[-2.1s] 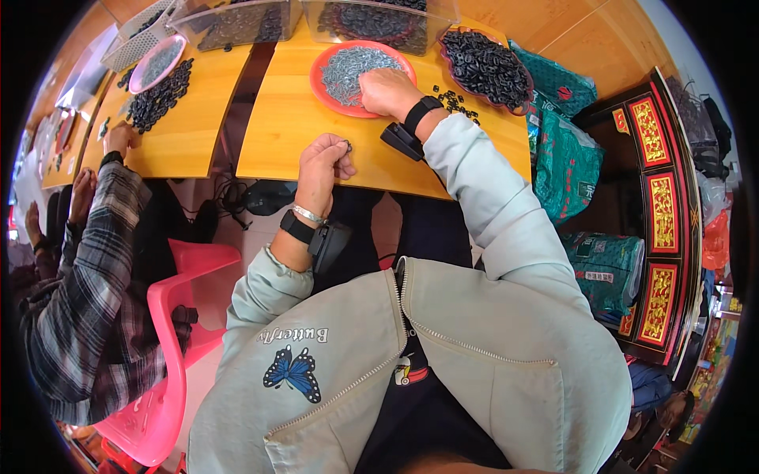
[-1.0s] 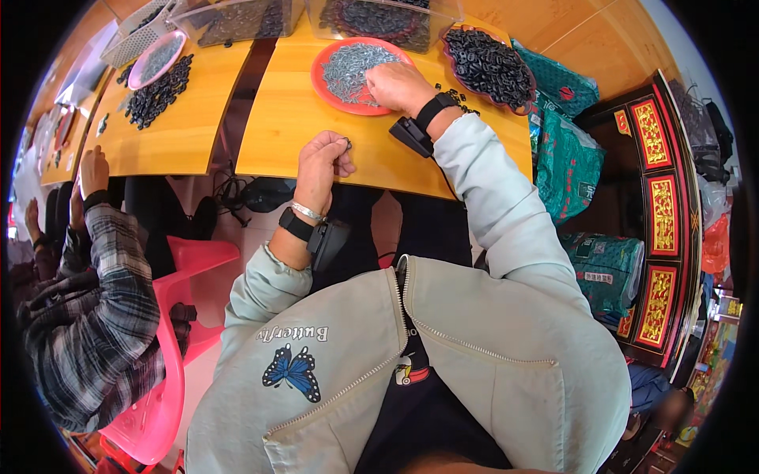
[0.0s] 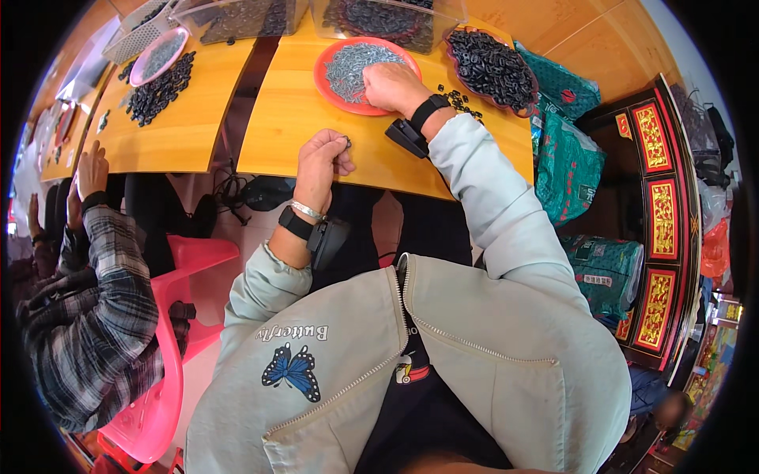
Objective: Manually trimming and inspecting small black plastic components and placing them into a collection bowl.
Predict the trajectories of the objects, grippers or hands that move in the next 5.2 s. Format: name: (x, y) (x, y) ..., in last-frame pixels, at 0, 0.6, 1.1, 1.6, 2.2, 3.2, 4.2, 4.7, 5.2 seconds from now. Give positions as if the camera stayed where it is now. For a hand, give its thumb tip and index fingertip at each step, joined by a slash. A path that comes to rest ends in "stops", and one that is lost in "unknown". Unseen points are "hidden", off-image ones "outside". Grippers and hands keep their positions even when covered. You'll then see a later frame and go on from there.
tiny silver metal spring pin: hidden hidden hidden (370, 70) (373, 69) (344, 150) stops
right hand: (375, 84)/(374, 85) (378, 79)/(373, 75) (376, 79)/(373, 75) (376, 70)/(373, 69) (381, 68)/(375, 67) (351, 155)/(353, 151) (359, 144)/(356, 143) stops

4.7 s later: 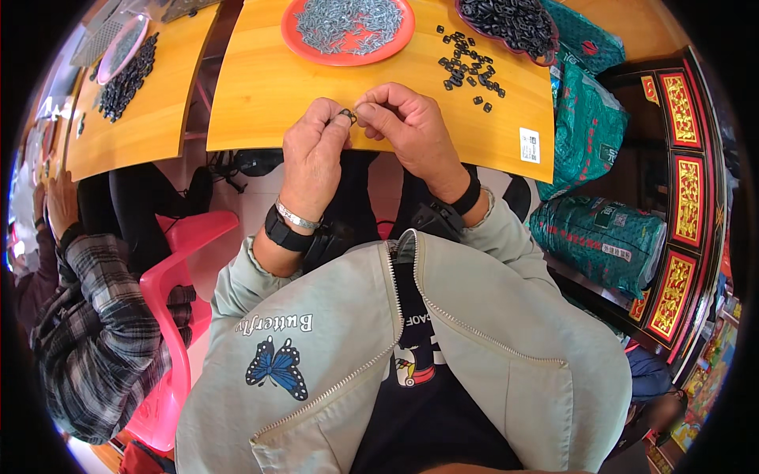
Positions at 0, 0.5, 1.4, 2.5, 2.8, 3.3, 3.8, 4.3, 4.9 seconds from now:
small black plastic clip frame: (349, 116) (350, 115) (344, 114) (334, 112) (334, 112) (334, 109) (333, 109) (335, 110) (341, 109)
black oval plastic cap: hidden hidden hidden hidden hidden hidden (459, 71) (458, 87) (416, 93)
left hand: (341, 119)/(343, 128) (343, 119)/(344, 126) (342, 118)/(346, 126) (326, 111)/(334, 118) (326, 110)/(334, 118) (326, 108)/(334, 116) (326, 107)/(334, 115) (327, 108)/(335, 116) (334, 109)/(343, 119)
right hand: (364, 109)/(359, 110) (364, 110)/(361, 111) (355, 114)/(354, 119) (467, 84)/(465, 78) (468, 65)/(468, 58) (457, 80)/(453, 71) (465, 73)/(457, 66) (467, 91)/(453, 73) (429, 98)/(419, 85)

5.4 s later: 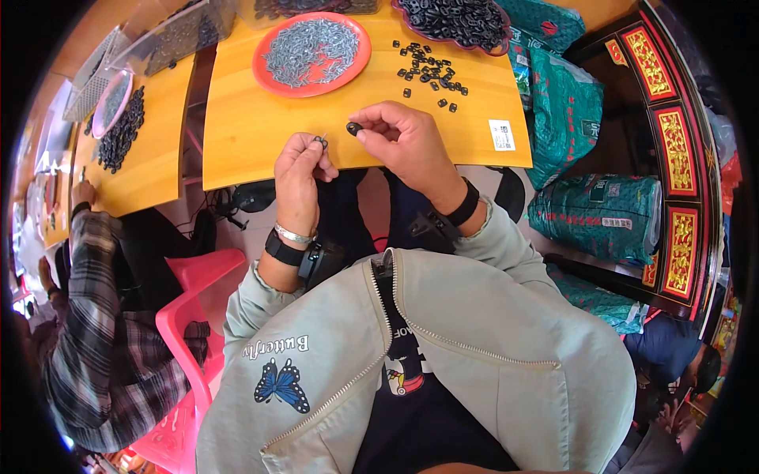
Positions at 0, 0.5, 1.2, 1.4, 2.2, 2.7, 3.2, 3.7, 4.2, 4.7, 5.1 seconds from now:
black oval plastic cap: (355, 128) (349, 138) (369, 131) (373, 130) (375, 129) (375, 132) (367, 126) (364, 125) (348, 134) stops
right hand: (363, 133)/(357, 120) (361, 141)/(349, 129) (386, 133)/(382, 128) (390, 135)/(386, 131) (380, 133)/(382, 125) (383, 133)/(383, 126) (376, 131)/(375, 120) (377, 125)/(366, 122) (360, 136)/(354, 131) stops

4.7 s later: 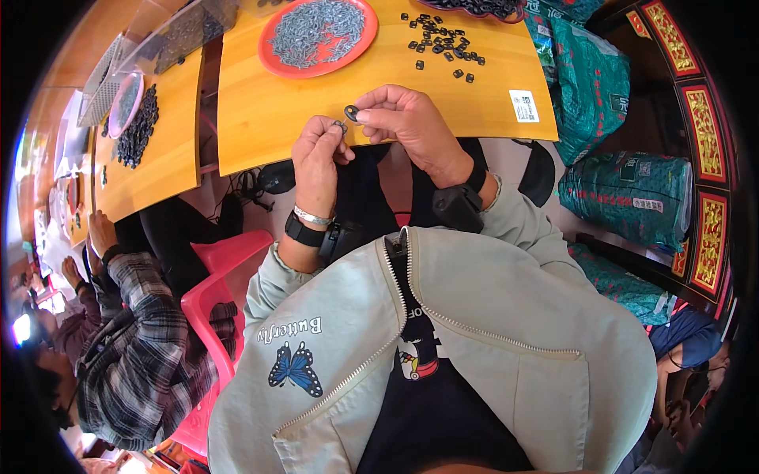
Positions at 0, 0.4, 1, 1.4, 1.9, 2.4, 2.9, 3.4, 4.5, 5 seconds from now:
small black plastic clip frame: (340, 126) (342, 126) (345, 126) (345, 128) (344, 125) (347, 125) (341, 128) (338, 133) (356, 127) (370, 132)
black oval plastic cap: (352, 113) (352, 114) (357, 117) (355, 119) (352, 123) (353, 121) (345, 127) (340, 131) (357, 126) (370, 132)
left hand: (334, 126)/(341, 131) (336, 126)/(342, 133) (339, 127)/(345, 136) (341, 129)/(344, 139) (342, 126)/(346, 138) (343, 127)/(350, 140) (338, 132)/(346, 112) (333, 139)/(345, 100) (351, 131)/(351, 97) (362, 136)/(369, 146)
right hand: (364, 115)/(360, 109) (364, 116)/(359, 110) (371, 116)/(361, 114) (367, 118)/(360, 114) (362, 125)/(358, 118) (366, 122)/(357, 114) (362, 127)/(351, 121) (355, 133)/(346, 125) (367, 132)/(353, 114) (379, 137)/(365, 127)

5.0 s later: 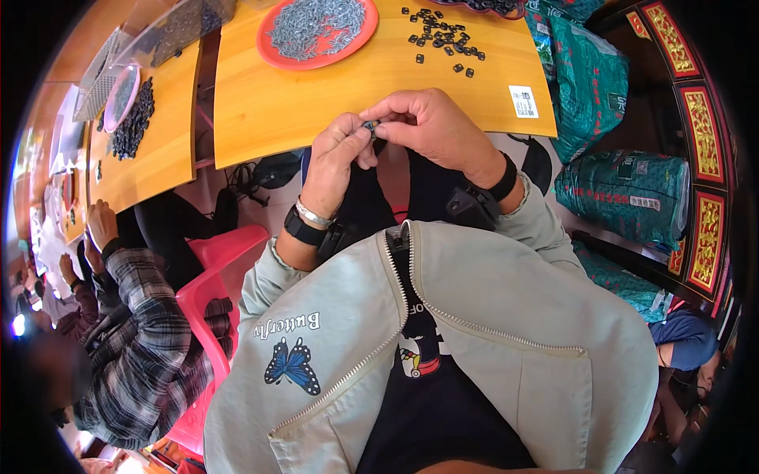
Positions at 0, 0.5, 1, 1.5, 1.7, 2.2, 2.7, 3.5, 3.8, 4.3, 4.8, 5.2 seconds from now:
left hand: (362, 130)/(369, 140) (359, 126)/(371, 135) (355, 126)/(371, 138) (359, 126)/(372, 139) (359, 127)/(371, 142) (357, 126)/(371, 141) (357, 126)/(365, 139) (353, 125)/(358, 135) (348, 123)/(354, 134) (352, 125)/(358, 136) (341, 121)/(347, 134) (348, 126)/(354, 138)
right hand: (379, 131)/(365, 121) (376, 138)/(362, 118) (380, 136)/(363, 115) (379, 139)/(371, 118) (379, 140)/(372, 119) (379, 137)/(365, 116) (374, 138)/(359, 117) outside (433, 44)/(431, 43) (353, 25)/(352, 28) (448, 32)/(448, 20) (433, 39)/(430, 29)

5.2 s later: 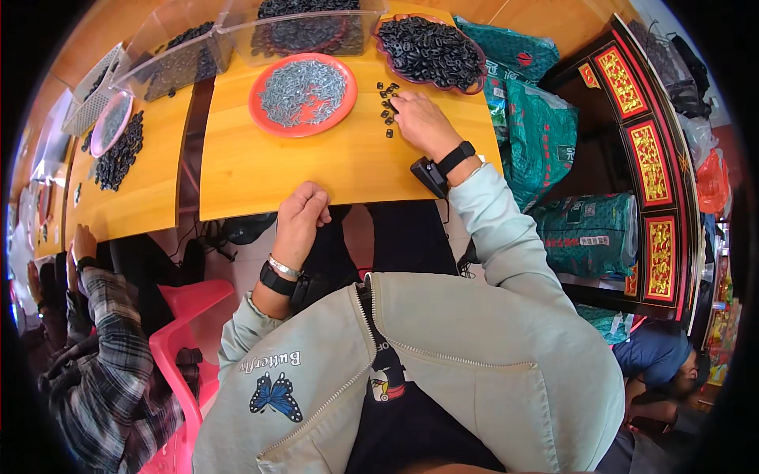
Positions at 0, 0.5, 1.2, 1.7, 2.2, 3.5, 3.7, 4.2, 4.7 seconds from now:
small black plastic clip frame: hidden hidden (358, 140) (314, 177) (319, 183) (298, 176) stops
left hand: (321, 193)/(325, 204) (322, 194)/(326, 205) (328, 164)/(340, 167) (313, 182)/(318, 188) (314, 184)/(322, 194) (294, 177)/(304, 184) stops
right hand: (398, 113)/(396, 102) (396, 111)/(397, 112) (363, 131)/(358, 130) (329, 166)/(323, 168) (325, 181)/(328, 181) (312, 104)/(314, 102) (312, 107)/(316, 102) (309, 106)/(312, 100) (327, 103)/(321, 104)

